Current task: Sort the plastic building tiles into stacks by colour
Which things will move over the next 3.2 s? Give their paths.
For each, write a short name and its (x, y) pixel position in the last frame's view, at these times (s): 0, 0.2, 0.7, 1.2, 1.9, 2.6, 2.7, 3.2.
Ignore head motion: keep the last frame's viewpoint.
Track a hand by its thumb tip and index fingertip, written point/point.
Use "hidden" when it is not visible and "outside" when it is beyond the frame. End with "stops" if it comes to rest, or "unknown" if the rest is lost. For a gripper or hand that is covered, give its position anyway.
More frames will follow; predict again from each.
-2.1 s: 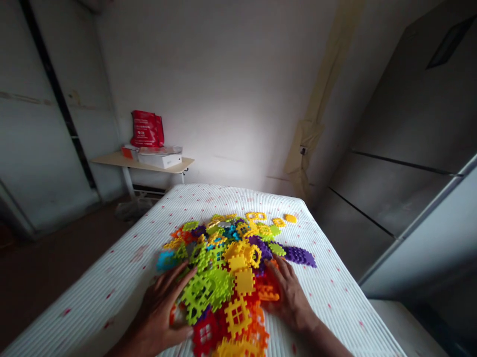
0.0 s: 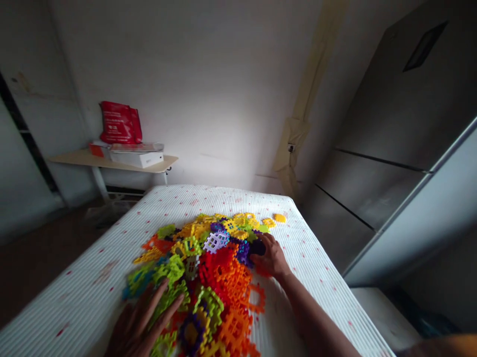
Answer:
pile of colourful plastic building tiles: (209, 278) (206, 278) (205, 275) (196, 270) (197, 269) (203, 259) (202, 259) (198, 259)
solid yellow tile: (279, 218) (279, 218) (279, 218) (279, 218) (279, 218) (271, 221) (262, 220) hidden
left hand: outside/(179, 295) outside/(186, 289) (176, 326)/(187, 282) (163, 308)/(161, 276) (165, 245)/(169, 235) (157, 228)/(157, 222) (164, 227)/(165, 222) (166, 228)/(170, 225)
right hand: (253, 256)/(256, 235) (243, 257)/(247, 234) (211, 254)/(217, 233) (182, 259)/(180, 226) (197, 218)/(194, 213) (271, 214)/(272, 213) (262, 213)/(262, 213) (234, 211)/(232, 212)

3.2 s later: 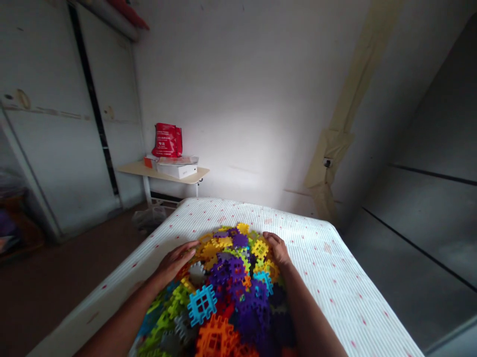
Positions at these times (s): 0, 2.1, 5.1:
pile of colourful plastic building tiles: (224, 293) (219, 333) (221, 274)
left hand: (195, 249)/(198, 244) outside (208, 275)/(210, 249)
right hand: (265, 236)/(262, 236) outside (235, 281)/(244, 254)

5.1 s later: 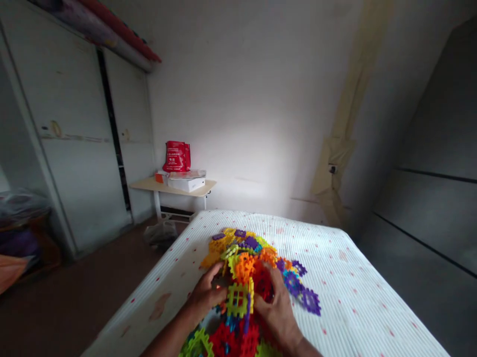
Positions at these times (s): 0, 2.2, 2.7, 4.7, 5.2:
pile of colourful plastic building tiles: (242, 288) (241, 292) (242, 287) hidden (235, 265)
left hand: (231, 288)/(228, 263) (212, 252)/(210, 247) (227, 253)/(223, 247) unknown
right hand: (256, 294)/(262, 266) (297, 276)/(297, 271) (280, 263)/(281, 258) unknown

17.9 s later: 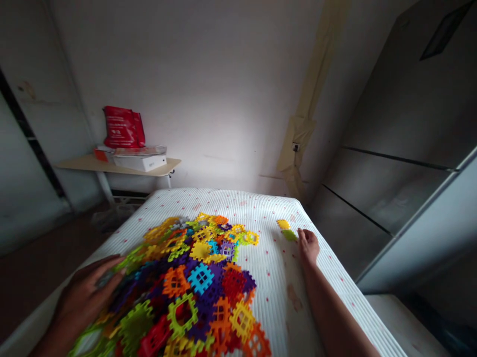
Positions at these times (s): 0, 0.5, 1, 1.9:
pile of colourful plastic building tiles: (183, 288) (184, 297) (171, 313) (182, 298)
left hand: (123, 267)/(124, 263) (186, 258)/(196, 250) (169, 282)/(178, 284) outside
right hand: (298, 229)/(299, 231) (297, 249)/(294, 252) (297, 250)/(295, 251) (296, 253)/(294, 251)

